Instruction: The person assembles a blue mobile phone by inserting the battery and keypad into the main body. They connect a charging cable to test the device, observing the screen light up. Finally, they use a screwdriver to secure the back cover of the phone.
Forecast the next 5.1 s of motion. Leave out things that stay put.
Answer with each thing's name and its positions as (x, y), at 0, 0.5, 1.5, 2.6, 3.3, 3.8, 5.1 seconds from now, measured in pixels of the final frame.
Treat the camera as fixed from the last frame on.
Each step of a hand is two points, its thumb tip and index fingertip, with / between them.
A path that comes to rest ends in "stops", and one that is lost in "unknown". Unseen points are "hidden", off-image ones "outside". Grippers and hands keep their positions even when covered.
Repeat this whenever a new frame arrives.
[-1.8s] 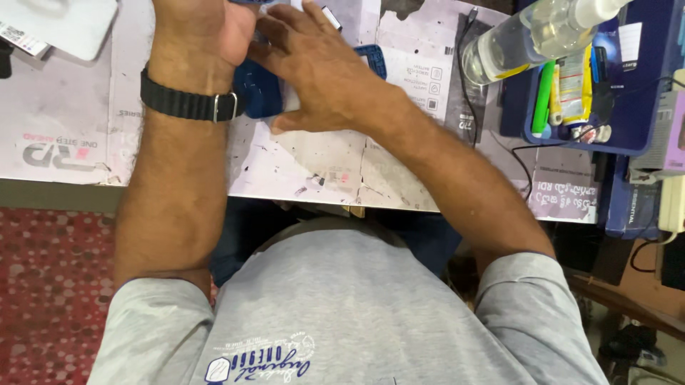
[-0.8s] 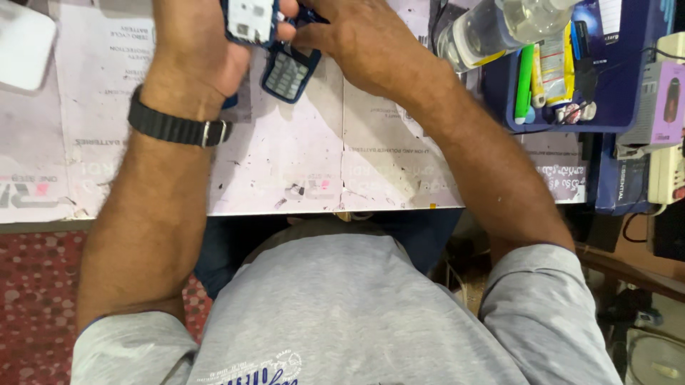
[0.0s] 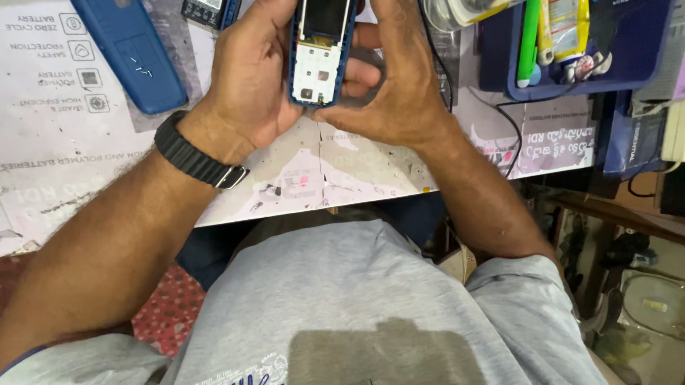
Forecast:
blue phone body with exposed screen: (322, 37) (329, 28) (325, 18) (329, 36) outside (324, 4) hidden
left hand: outside/(356, 3) outside/(359, 17) outside (326, 23)/outside (309, 5)/outside (339, 10)/outside unknown
right hand: (319, 117)/outside (317, 117)/outside (314, 101)/(350, 8) (334, 94)/(359, 60) (373, 65)/(373, 31) (337, 64)/(337, 46) (295, 63)/(292, 41)

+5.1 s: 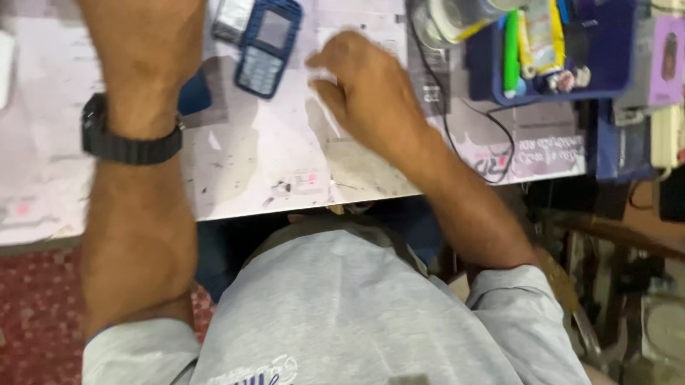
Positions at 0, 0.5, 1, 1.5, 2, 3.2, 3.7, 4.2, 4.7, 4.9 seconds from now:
blue phone body with exposed screen: hidden hidden outside (326, 29) (328, 32) (353, 35) (316, 8) (306, 1) outside outside
phone battery: (232, 18) (301, 22) (377, 26) (376, 50) (323, 63) hidden hidden hidden hidden hidden
black charging cable: (443, 102) (443, 102) (443, 102) (443, 102) (443, 102) (443, 102) (443, 102) (505, 136) (505, 170) (516, 177)
right hand: (311, 82)/(310, 64) (225, 34)/outside (384, 54)/(381, 29) (391, 52)/(382, 14) (342, 60)/(353, 31) (369, 35)/(363, 38) (359, 107)/(364, 99) outside (388, 41)/(389, 7) (405, 56)/(407, 21)

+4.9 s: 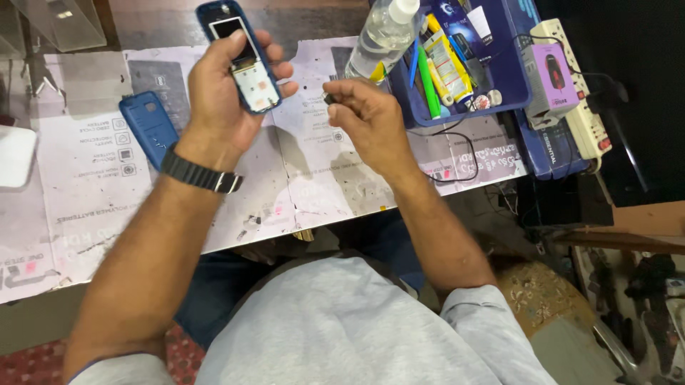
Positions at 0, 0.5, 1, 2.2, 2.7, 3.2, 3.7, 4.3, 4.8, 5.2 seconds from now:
blue phone body with exposed screen: (240, 56) (275, 54) (274, 63) (279, 70) (283, 71) (284, 74) (285, 76) (285, 70) stops
black charging cable: (444, 180) (443, 164) (385, 141) (385, 135) (396, 137) (395, 136) (394, 136) (400, 146) (399, 150) (398, 158)
left hand: (237, 41)/(263, 43) (266, 17)/(286, 30) (244, 27)/(277, 39) (248, 37)/(287, 46) (241, 36)/(300, 65) (236, 39)/(299, 70) (239, 45)/(297, 72) (232, 36)/(298, 50) (230, 31)/(309, 47) (236, 32)/(317, 49)
right hand: (328, 110)/(322, 87) (325, 113)/(328, 89) (308, 120)/(315, 104) (303, 119)/(309, 105) (308, 116)/(314, 108) (307, 119)/(313, 111) (306, 120)/(311, 112) (310, 128)/(333, 98) (320, 119)/(325, 108) (317, 121)/(319, 119)

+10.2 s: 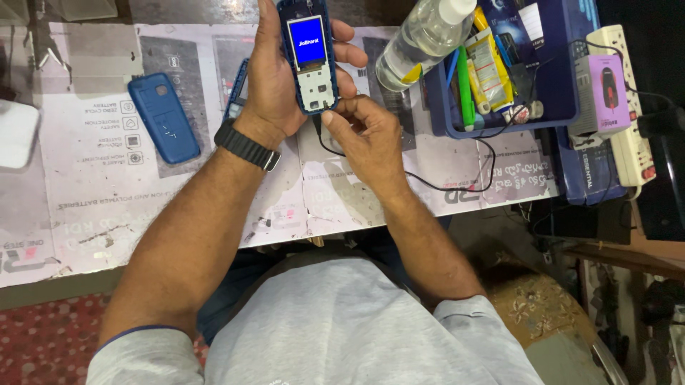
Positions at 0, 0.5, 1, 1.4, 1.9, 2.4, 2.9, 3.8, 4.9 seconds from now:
blue phone body with exposed screen: (309, 55) (309, 55) (310, 54) (310, 56) (309, 58) (309, 55) (310, 54) (296, 54) (204, 32)
black charging cable: (422, 181) (422, 181) (420, 179) (417, 177) (417, 177) (420, 178) (421, 179) (426, 166) (400, 183)
left hand: outside/(343, 33) (257, 7)/(342, 32) outside/(340, 31) (264, 3)/(337, 25) outside/(337, 30) (262, 7)/(338, 30) (260, 5)/(340, 29) (245, 19)/(308, 28) outside
right hand: (326, 116)/(329, 110) (325, 116)/(330, 111) (321, 122)/(329, 118) (319, 123)/(326, 118) (318, 124)/(324, 119) (317, 124)/(323, 122) (318, 125)/(324, 122) (325, 115)/(334, 115) (301, 120)/(307, 87)

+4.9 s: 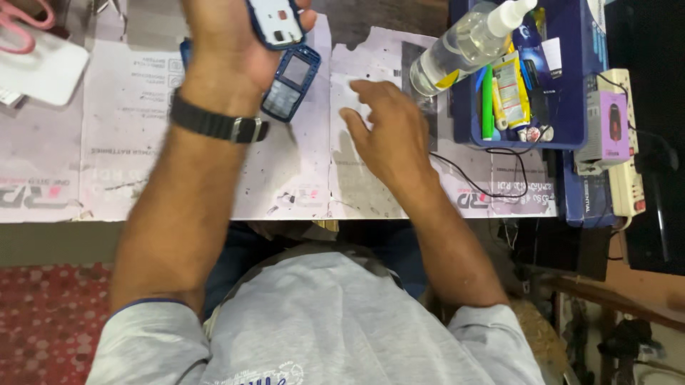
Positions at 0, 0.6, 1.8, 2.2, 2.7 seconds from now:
blue phone body with exposed screen: (275, 16) (198, 69) (303, 93) (295, 87) (298, 83)
blue front cover with keypad: (290, 83) (284, 85) (362, 77) (357, 77) (346, 74)
left hand: outside (166, 11)/(203, 22) (332, 93)/(323, 68) (267, 47)/(316, 57) (275, 46)/(310, 61)
right hand: (344, 112)/(355, 82) (311, 83)/(277, 61) (358, 93)/(349, 83) (381, 82)/(346, 62) (374, 82)/(342, 61)

